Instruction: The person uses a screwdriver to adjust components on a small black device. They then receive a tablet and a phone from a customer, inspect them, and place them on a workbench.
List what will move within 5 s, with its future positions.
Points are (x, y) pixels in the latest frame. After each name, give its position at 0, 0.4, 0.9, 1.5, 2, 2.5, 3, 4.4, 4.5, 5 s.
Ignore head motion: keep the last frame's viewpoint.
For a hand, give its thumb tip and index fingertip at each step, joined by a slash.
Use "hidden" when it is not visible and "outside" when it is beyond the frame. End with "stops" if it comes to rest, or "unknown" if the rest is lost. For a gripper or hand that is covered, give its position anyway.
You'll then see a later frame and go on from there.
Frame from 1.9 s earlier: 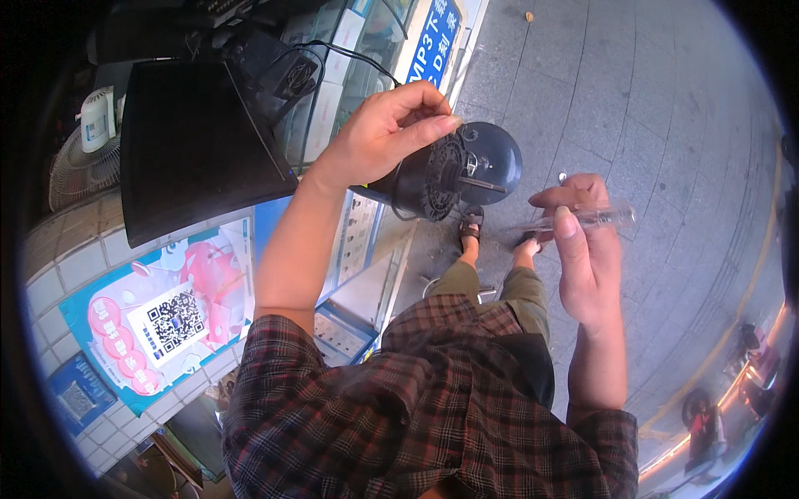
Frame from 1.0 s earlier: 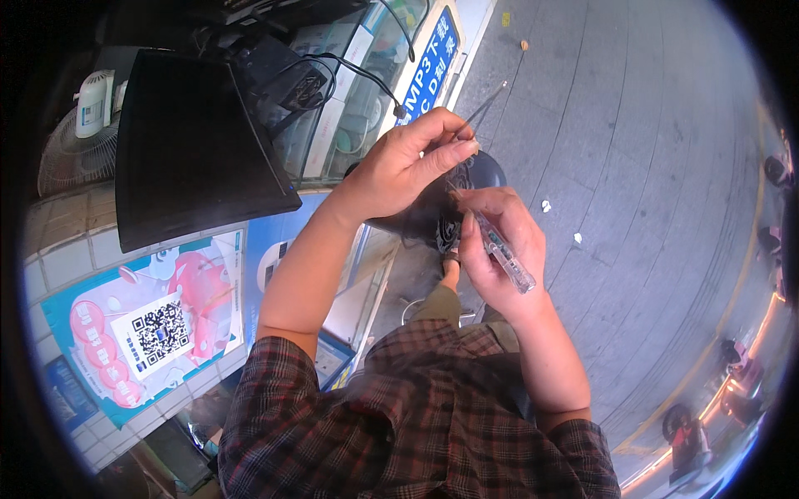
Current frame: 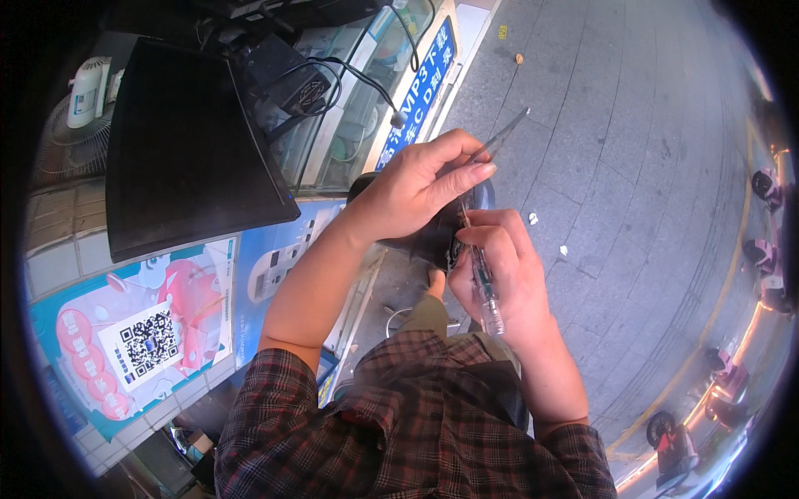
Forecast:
clear-handled screwdriver: (481, 273) (478, 275) (492, 267) (490, 265) (538, 292) (539, 321) (489, 319) (486, 311) (485, 309) (474, 305)
metal tweezers: (492, 141) (496, 143) (497, 145) (489, 144) (459, 120) (380, 167) (383, 303) (370, 297) (355, 303) (352, 297)
left hand: (482, 175)/(479, 166) (483, 176)/(480, 166) (487, 177)/(481, 167) (479, 171)/(472, 164) (456, 152)/(455, 149) (389, 204)/(403, 205) (406, 315)/(404, 297) (369, 300)/(366, 285) (363, 301)/(360, 286) (354, 299)/(366, 276)
right hand: (464, 254)/(469, 234) (461, 258)/(466, 235) (467, 247)/(469, 230) (468, 247)/(460, 233) (519, 275)/(510, 261) (518, 305)/(514, 294) (464, 319)/(473, 291) (473, 319)/(478, 296) (473, 321)/(477, 293) (467, 319)/(463, 290)

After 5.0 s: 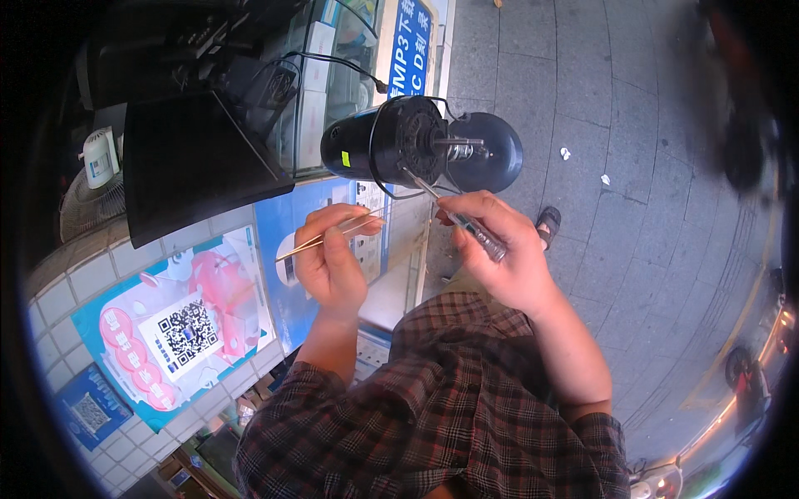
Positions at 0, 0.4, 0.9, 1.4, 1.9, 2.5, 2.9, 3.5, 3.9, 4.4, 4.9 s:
clear-handled screwdriver: (462, 220) (473, 203) (441, 212) (425, 219) (425, 216) (426, 217) (453, 226) (503, 218) (499, 205) (473, 214) (473, 210)
metal tweezers: (330, 235) (336, 222) (340, 223) (342, 228) (352, 220) (377, 226) (379, 227) (401, 191) (416, 212) (414, 236) (412, 230)
left hand: (330, 235)/(339, 213) (350, 215)/(341, 199) (354, 219)/(346, 199) (342, 229)/(335, 190) (360, 214)/(360, 194) (382, 218)/(389, 202) (383, 218)/(390, 200) (405, 215)/(406, 206) (422, 222)/(422, 217) (420, 212)/(412, 196) (415, 188)/(398, 180)
right hand: (459, 237)/(445, 205) (469, 214)/(449, 186) (451, 241)/(443, 202) (423, 238)/(426, 217) (425, 233)/(427, 216) (425, 231)/(429, 216) (457, 250)/(461, 214) (503, 246)/(513, 216) (513, 193)/(520, 189) (447, 200)/(439, 180) (441, 192)/(444, 181)

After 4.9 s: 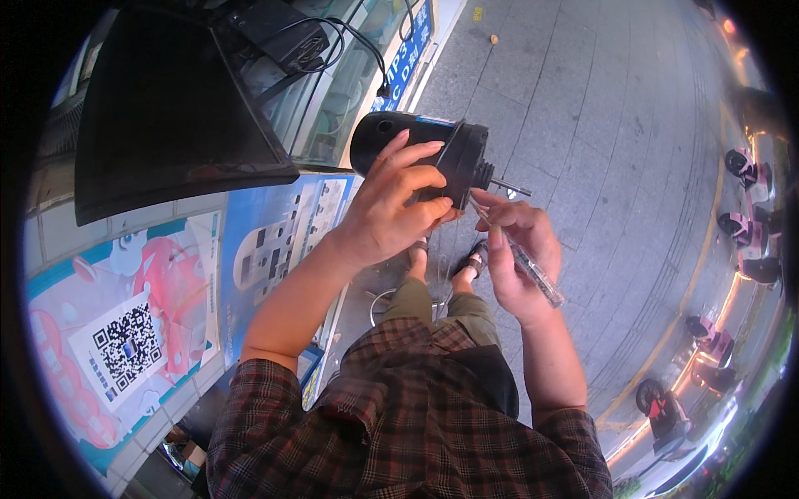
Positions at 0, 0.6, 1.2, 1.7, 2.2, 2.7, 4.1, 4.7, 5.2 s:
clear-handled screwdriver: (518, 256) (502, 265) (497, 264) (515, 272) (507, 270) (502, 269) (520, 319) (516, 294) (507, 295)
metal tweezers: (439, 259) (443, 271) (437, 272) (429, 272) (429, 271) (428, 269) (485, 287) (493, 282) (496, 283)
black pedestal fan without blades: (427, 155) (428, 157) (432, 160) (431, 160) (431, 160) (430, 160) (445, 165) stops
left hand: (445, 216)/(441, 206) (451, 217)/(436, 204) (455, 224)/(438, 215) (452, 221)/(438, 211) (448, 220)/(439, 209) (452, 219)/(439, 209) (437, 273)/(449, 266) (411, 224)/(412, 211) (413, 223)/(405, 208)
right hand: (488, 232)/(495, 221) (472, 237)/(484, 227) (467, 225)/(482, 217) (481, 239)/(494, 232) (473, 235)/(488, 229) (470, 233)/(484, 224) (495, 299)/(497, 287) (495, 285)/(491, 278) (492, 289)/(490, 280)

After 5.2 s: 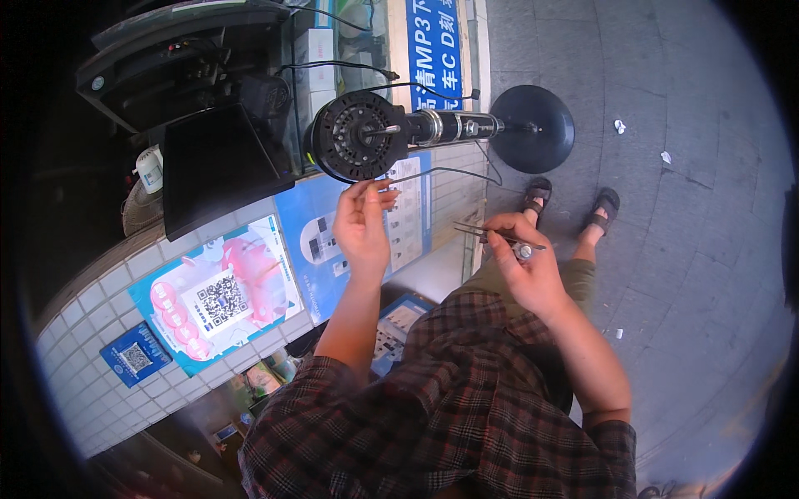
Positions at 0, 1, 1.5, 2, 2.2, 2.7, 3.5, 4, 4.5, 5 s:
clear-handled screwdriver: (518, 249) (511, 251) (496, 263) (448, 266) (428, 273) (451, 263) (503, 228) (539, 243) (510, 232) (457, 267)
metal tweezers: (497, 236) (495, 241) (481, 258) (439, 257) (430, 260) (437, 223) hidden hidden hidden hidden
left hand: (371, 190)/(372, 178) (373, 182)/(379, 174) (388, 163)/(399, 155) (417, 250)/(419, 226) (414, 253)/(417, 231) (430, 248)/(435, 226) (482, 267)/(488, 237) (505, 276)/(514, 252) (509, 251)/(511, 238) (462, 283)/(455, 285)
right hand: (490, 242)/(489, 232) (490, 246)/(487, 239) (465, 257)/(462, 254) (432, 261)/(432, 249) (419, 262)/(416, 249) (441, 266)/(450, 242) (478, 252)/(497, 241) (490, 282)/(497, 269) (553, 272)/(542, 258) (607, 263)/(618, 273)

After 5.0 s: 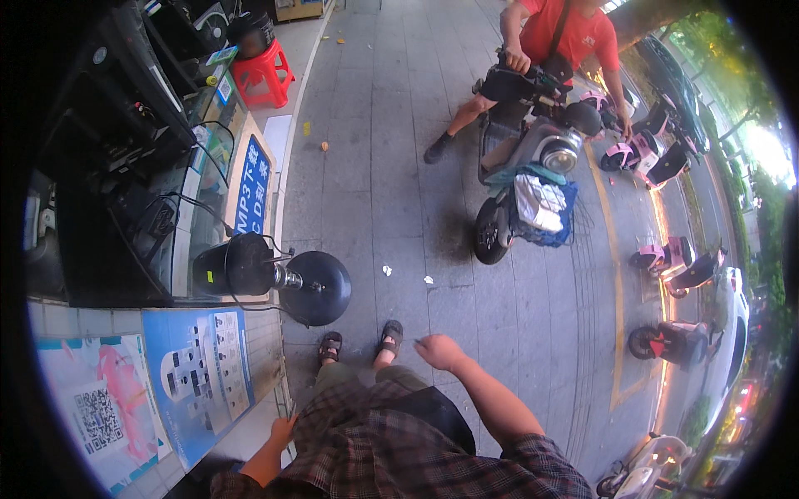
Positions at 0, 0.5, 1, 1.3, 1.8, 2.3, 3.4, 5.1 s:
clear-handled screwdriver: (288, 409) hidden hidden hidden hidden (272, 353) (251, 252) (300, 264)
left hand: (299, 422)/(293, 426) (314, 435)/(314, 441) (320, 439)/(320, 443) (316, 433)/(315, 435) (297, 413)/(295, 413) (280, 362)/(282, 361) (258, 264)/(256, 251) (298, 277)/(293, 265)
right hand: (414, 346)/(425, 351) (453, 375)/(458, 375) (430, 355)/(434, 357) (437, 366)/(441, 366) (437, 370)/(436, 373) (416, 344)/(421, 350) (377, 334)/(378, 343) (380, 341)/(380, 352)

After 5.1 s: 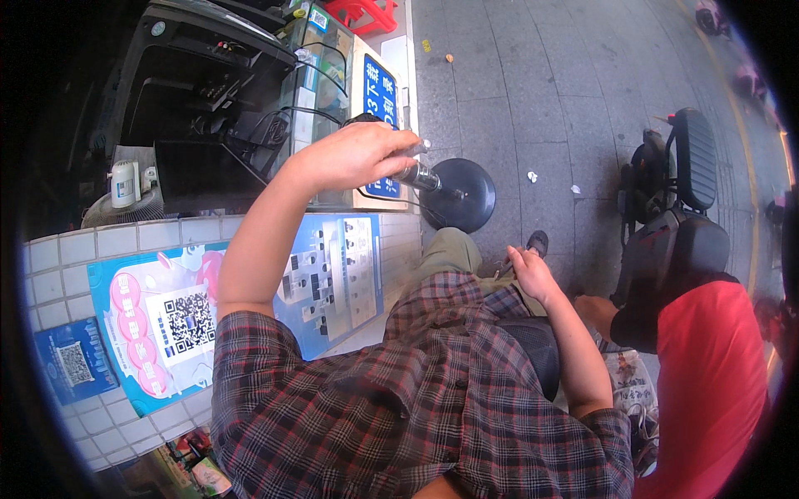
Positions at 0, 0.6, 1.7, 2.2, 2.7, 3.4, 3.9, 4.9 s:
clear-handled screwdriver: (412, 148) (422, 143) (349, 152) (462, 217) (587, 287) (542, 351) (534, 362) (689, 480)
white shopping bag: (630, 384) (630, 384) (630, 384) (630, 384) (630, 384) (630, 384) (630, 384) (662, 392)
left hand: (410, 161)/(405, 151) (410, 157)/(422, 139) (356, 158)/(357, 144) (456, 227)/(461, 214) (583, 274)/(585, 233) (471, 238)/(459, 235) (565, 304)/(573, 294) (649, 448)/(675, 465)
right hand: (511, 248)/(511, 262) (511, 252)/(510, 263) (501, 247)/(501, 259) (513, 231)/(500, 244) (608, 268)/(592, 273) (534, 347)/(533, 349) (526, 361)/(525, 362) (701, 459)/(696, 451)

